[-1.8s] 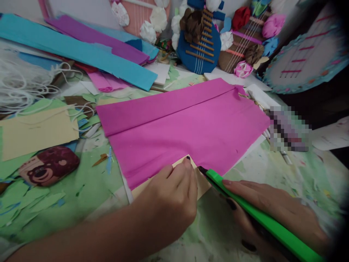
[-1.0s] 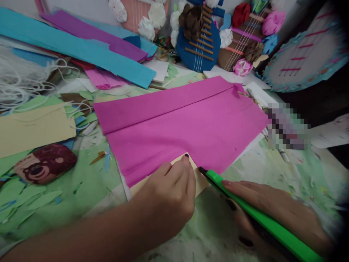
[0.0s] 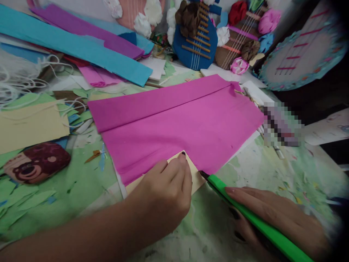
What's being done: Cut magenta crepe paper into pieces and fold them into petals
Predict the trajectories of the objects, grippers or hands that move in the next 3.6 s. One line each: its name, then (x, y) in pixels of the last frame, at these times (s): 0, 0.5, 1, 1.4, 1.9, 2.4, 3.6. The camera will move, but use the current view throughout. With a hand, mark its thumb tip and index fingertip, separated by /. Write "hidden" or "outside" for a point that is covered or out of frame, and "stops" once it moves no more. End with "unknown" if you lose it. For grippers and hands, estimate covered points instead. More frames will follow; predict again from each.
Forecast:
pale yellow card template: (168, 178) (168, 178) (168, 178) (168, 178) (168, 178) (168, 178) (174, 185)
green utility knife: (257, 222) (261, 227) (263, 229) (265, 231) (264, 232) (266, 236) (287, 201)
left hand: (185, 186)/(191, 168) (185, 185)/(191, 166) (184, 187)/(192, 168) (183, 186)/(192, 166) (184, 185)/(192, 166) (183, 185)/(193, 170) (193, 196)/(192, 168)
right hand: (243, 208)/(226, 191) (246, 218)/(232, 199) (249, 219)/(236, 198) (249, 221)/(235, 202) (252, 225)/(238, 204) (254, 227)/(239, 208) (273, 187)/(248, 167)

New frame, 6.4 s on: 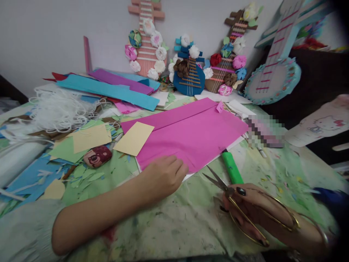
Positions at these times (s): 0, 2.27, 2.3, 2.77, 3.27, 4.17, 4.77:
gold-handled scissors: hidden hidden hidden (241, 192) (237, 192) (210, 180) (204, 173)
left hand: (182, 173)/(179, 177) (188, 164)/(189, 169) (188, 163)/(188, 169) (188, 154)/(183, 157) (191, 151)/(183, 155) (190, 150)/(187, 154) (190, 149)/(186, 154)

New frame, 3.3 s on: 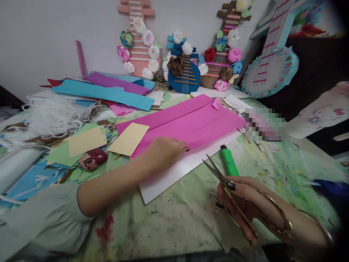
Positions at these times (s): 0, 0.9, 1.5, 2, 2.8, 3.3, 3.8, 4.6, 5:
gold-handled scissors: (230, 188) (206, 177) (200, 170) (202, 172) stops
left hand: (185, 149)/(178, 153) (184, 148)/(182, 152) (184, 147)/(181, 152) (183, 144)/(181, 149) (182, 140)/(180, 142) (177, 139)/(172, 140) (176, 140)/(172, 139) (172, 134)/(169, 136) (177, 141)/(170, 140)
right hand: (230, 182)/(220, 193) (207, 184)/(209, 182) (201, 176)/(202, 171) (204, 176)/(204, 172) (202, 178)/(202, 171) (201, 178)/(199, 168) (200, 179)/(199, 169) (200, 179)/(200, 173) (200, 181)/(199, 175)

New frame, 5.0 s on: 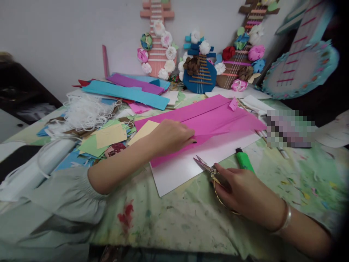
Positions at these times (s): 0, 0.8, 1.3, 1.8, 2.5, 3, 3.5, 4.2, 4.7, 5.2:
magenta crepe paper sheet: (200, 122) (193, 133) (191, 135) (189, 135) stops
gold-handled scissors: (216, 175) (230, 188) (229, 184) (225, 180) (224, 180) (224, 179) (220, 176) (221, 178) (215, 170) (214, 170)
left hand: (194, 140)/(187, 139) (192, 179)/(192, 176) (190, 183)/(195, 177) (192, 185)/(196, 178) stops
right hand: (216, 182)/(214, 176) (222, 181)/(226, 202) (219, 180)/(218, 196) (215, 179)/(218, 194) (214, 179)/(225, 197) (215, 179)/(226, 196) (211, 175)/(224, 192) (212, 177)/(223, 196) (207, 169)/(211, 184) (204, 169)/(212, 185)

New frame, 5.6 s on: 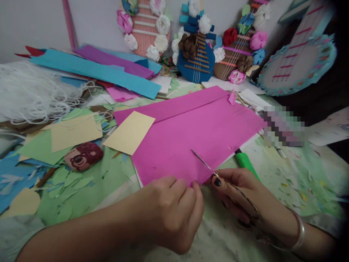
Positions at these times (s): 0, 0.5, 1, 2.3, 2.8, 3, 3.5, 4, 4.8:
gold-handled scissors: (220, 179) (220, 178) (220, 177) (220, 174) (220, 175) (224, 177) (239, 148) (209, 141) (205, 142)
right hand: (209, 181)/(219, 199) (210, 179)/(224, 199) (209, 180)/(221, 198) (209, 175)/(221, 194) (209, 176)/(222, 195) (216, 186)/(224, 197) (242, 153)/(233, 142) (212, 141)/(201, 134) (208, 141)/(197, 135)

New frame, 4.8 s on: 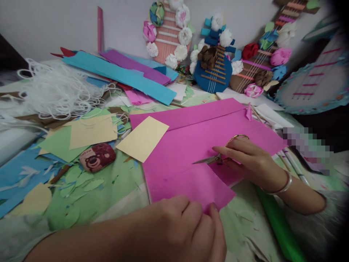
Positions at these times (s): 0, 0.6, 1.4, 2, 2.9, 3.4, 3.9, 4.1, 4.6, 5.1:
gold-handled scissors: (221, 158) (221, 159) (221, 159) (220, 160) (213, 160) (213, 160) (213, 159) (212, 159) (208, 159) (208, 160)
left hand: (210, 229)/(217, 216) (213, 231)/(217, 217) (216, 235)/(217, 218) (217, 236)/(219, 220) (215, 235)/(217, 218) (215, 235)/(216, 219) (216, 236)/(217, 220) (215, 232)/(218, 216) (216, 234)/(219, 219) (215, 234)/(218, 219)
right hand: (223, 157)/(213, 149) (223, 157)/(214, 150) (224, 157)/(214, 151) (224, 156)/(212, 151) (214, 162)/(205, 154) (213, 162)/(206, 154) (214, 163)/(206, 153) (213, 161)/(206, 154) (211, 160)/(201, 155) (212, 161)/(201, 155)

